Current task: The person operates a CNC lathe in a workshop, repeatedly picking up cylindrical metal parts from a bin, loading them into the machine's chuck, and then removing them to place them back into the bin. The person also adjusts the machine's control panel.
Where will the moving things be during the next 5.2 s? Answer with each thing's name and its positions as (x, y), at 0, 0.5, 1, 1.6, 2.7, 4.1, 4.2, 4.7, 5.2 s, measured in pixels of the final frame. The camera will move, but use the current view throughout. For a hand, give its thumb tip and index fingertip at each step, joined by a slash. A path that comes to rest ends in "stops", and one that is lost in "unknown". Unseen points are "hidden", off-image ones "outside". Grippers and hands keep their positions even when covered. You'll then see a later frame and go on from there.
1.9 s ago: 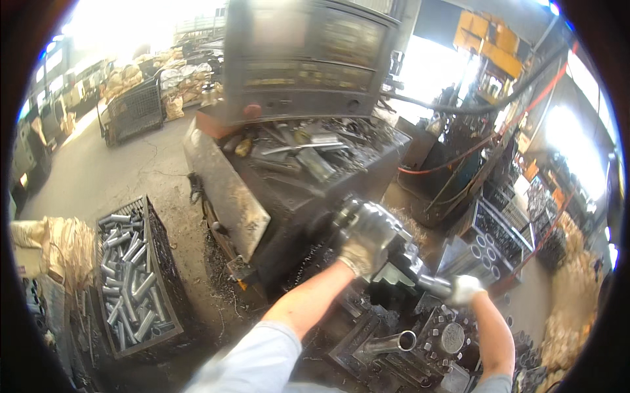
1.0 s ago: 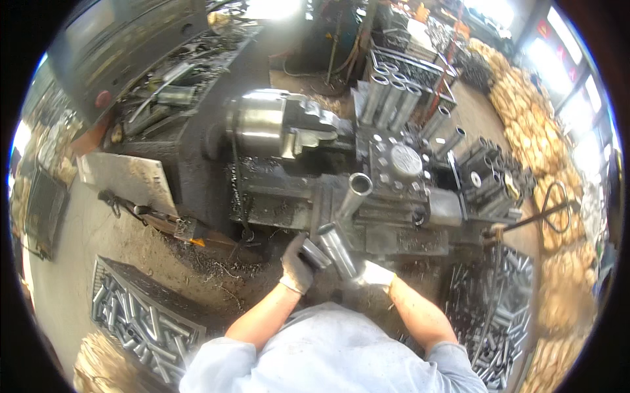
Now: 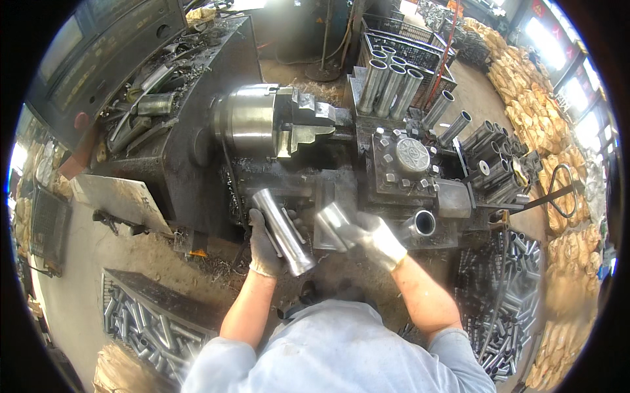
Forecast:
hollow steel tube: (417, 226) (417, 226) (417, 226) (417, 226) (410, 234) outside stops
hollow steel tube: (283, 232) (354, 131) (338, 128) (342, 124) (342, 124) hidden hidden hidden hidden
short split metal sleeve: (336, 225) (324, 131) hidden hidden hidden hidden hidden hidden hidden
left hand: (251, 208)/(287, 206) (321, 181)/(315, 173) (207, 272)/(220, 275) (183, 262)/(192, 266) (310, 322)/(303, 320) unknown
right hand: (342, 231)/(338, 231) (373, 155)/(363, 114) (350, 148)/(348, 132) (369, 126)/(365, 106) (412, 245)/(419, 215) outside outside unknown

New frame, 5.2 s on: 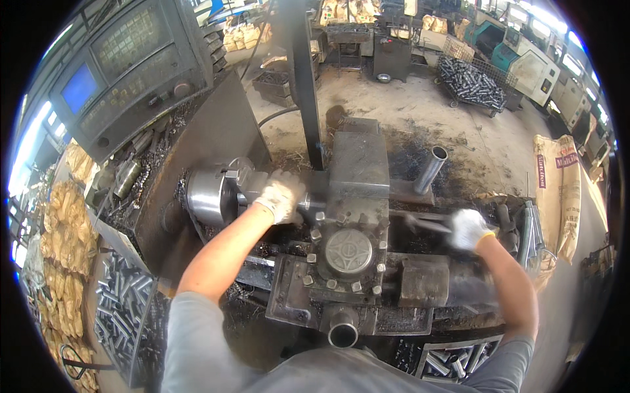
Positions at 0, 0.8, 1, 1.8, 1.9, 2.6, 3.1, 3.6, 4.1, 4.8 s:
steel plug gauge: (429, 225) (335, 206) (333, 207) (332, 205) (333, 205) (398, 204) (445, 235) hidden hidden hidden
left hand: (301, 218)/(297, 192) (291, 208)/(293, 200) (293, 206)/(295, 199) (296, 207)/(295, 196) (297, 208)/(295, 197) (299, 204)/(297, 197) (293, 227)/(299, 200) (167, 303)/(164, 305) (208, 283)/(203, 279) (233, 192)/(218, 169)
right hand: (449, 237)/(452, 232) (348, 219)/(353, 213) (348, 219)/(354, 213) (348, 216)/(352, 208) (348, 216)/(351, 209) (415, 216)/(414, 207) (462, 233)/(464, 230) (446, 242)/(450, 235) (337, 183)/(332, 174) (314, 221)/(325, 208)

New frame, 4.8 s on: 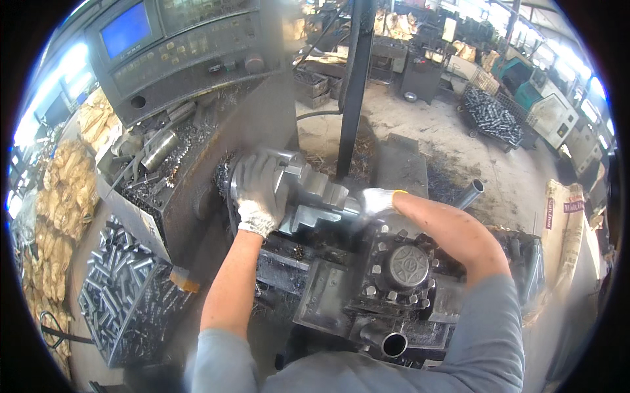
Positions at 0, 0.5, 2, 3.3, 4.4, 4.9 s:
hollow steel tube: (384, 340) (384, 340) (379, 326) (386, 204) (353, 211) (353, 211)
hollow steel tube: (350, 207) (352, 270) hidden hidden hidden hidden
short split metal sleeve: hidden (332, 243) (298, 328) hidden hidden hidden
left hand: (282, 188)/(272, 160) (315, 276)/(293, 219) (298, 309)/(313, 311) (276, 281)/(277, 274) (183, 291)/(185, 288) (212, 73)/(202, 68)
right hand: (358, 230)/(367, 219) (356, 300)/(390, 267) (354, 334)/(379, 315) (413, 202)/(408, 191) (378, 218)/(376, 188) (415, 242)/(424, 223)

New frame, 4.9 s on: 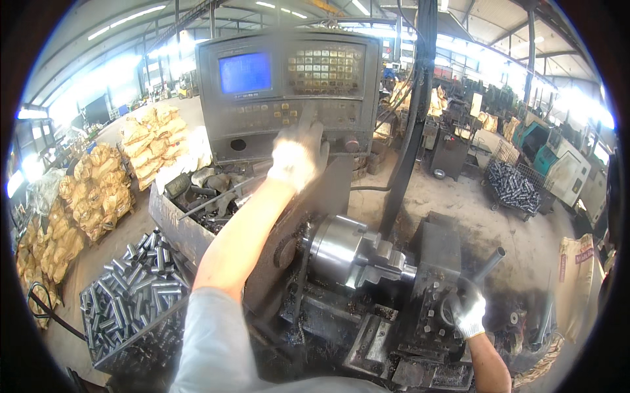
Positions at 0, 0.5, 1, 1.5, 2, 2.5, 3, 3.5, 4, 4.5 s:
left hand: (323, 144)/(316, 137) (330, 108)/(320, 99) (333, 99)/(330, 85) (345, 112)/(341, 100) (344, 103)/(336, 93) (362, 97)/(358, 86) (373, 90)/(368, 79) (373, 90)/(371, 77) (371, 106)/(368, 92) (356, 118)/(354, 106)

